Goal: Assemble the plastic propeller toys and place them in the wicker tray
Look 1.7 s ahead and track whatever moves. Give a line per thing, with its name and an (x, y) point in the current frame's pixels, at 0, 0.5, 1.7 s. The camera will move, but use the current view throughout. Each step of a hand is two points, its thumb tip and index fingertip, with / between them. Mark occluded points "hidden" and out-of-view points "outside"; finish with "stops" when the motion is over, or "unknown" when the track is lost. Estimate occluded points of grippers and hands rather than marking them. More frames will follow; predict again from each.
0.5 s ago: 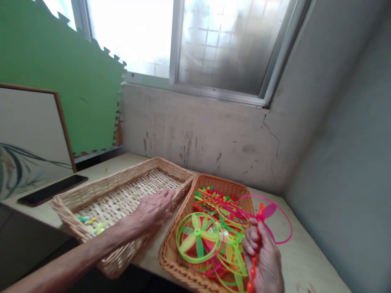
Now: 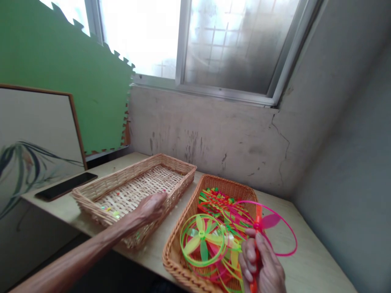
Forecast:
pale wicker tray: (137, 194) (143, 188) (141, 189)
pink propeller toy on orange stick: (258, 227) (245, 226) (211, 210)
left hand: (160, 207)/(163, 207) (169, 201)/(171, 201) (215, 209)/(213, 215)
right hand: (257, 236)/(249, 234) (242, 235)/(234, 232) (209, 224)/(202, 218)

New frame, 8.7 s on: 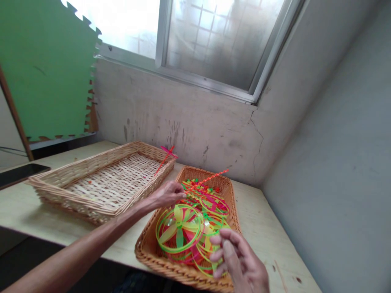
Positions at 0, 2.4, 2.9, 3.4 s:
orange twisted stick: (205, 181) hidden hidden (238, 234)
left hand: (186, 195)/(181, 201) (208, 183)/(208, 186) unknown

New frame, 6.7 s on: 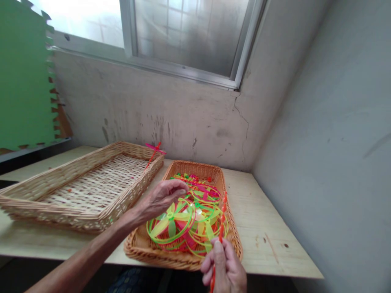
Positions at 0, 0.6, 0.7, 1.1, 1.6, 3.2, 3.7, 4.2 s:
orange twisted stick: (220, 240) (223, 237) (223, 236) (222, 236) (228, 238) hidden hidden (207, 226)
small green launcher sleeve: hidden (209, 289) (208, 288) (205, 287) (222, 287) hidden hidden hidden
yellow ring propeller: (170, 218) (174, 215) (174, 215) (179, 199) (196, 213) (199, 203) (200, 207) (201, 212)
left hand: (187, 194)/(188, 198) (167, 237)/(170, 242) (167, 236)/(170, 241) (172, 205)/(167, 211) (172, 204)/(171, 205) (188, 209)/(191, 211) (183, 212)/(193, 209) (197, 201)/(198, 203)
right hand: (220, 237)/(210, 245) (221, 231)/(215, 241) (220, 231)/(215, 240) (218, 230)/(214, 240) (225, 221)/(220, 226) unknown

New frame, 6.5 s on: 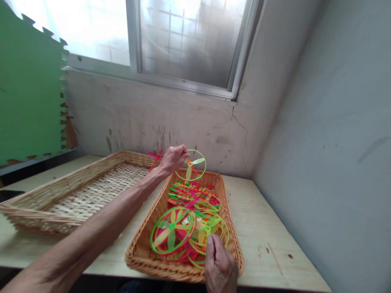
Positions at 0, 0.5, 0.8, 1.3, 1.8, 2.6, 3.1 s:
orange twisted stick: (188, 167) (189, 169) (196, 160) (206, 181) (207, 193) (221, 180) (214, 182)
small green launcher sleeve: (187, 184) (195, 190) (201, 194) (213, 203) (215, 229) (219, 211) (222, 206)
yellow ring propeller: (190, 164) (190, 167) (194, 157) (203, 174) (206, 192) (222, 191) (219, 197)
left hand: (188, 156)/(186, 159) (192, 154)/(189, 156) (192, 148)/(190, 150) (200, 148)/(195, 148) (206, 152)/(198, 152) (215, 163)/(215, 163) (212, 167)/(209, 170)
right hand: (212, 242)/(207, 239) (212, 241)/(208, 237) (212, 242)/(208, 238) (230, 225)/(230, 217) (217, 238)/(209, 245) (218, 218)/(213, 221) (219, 212)/(215, 214)

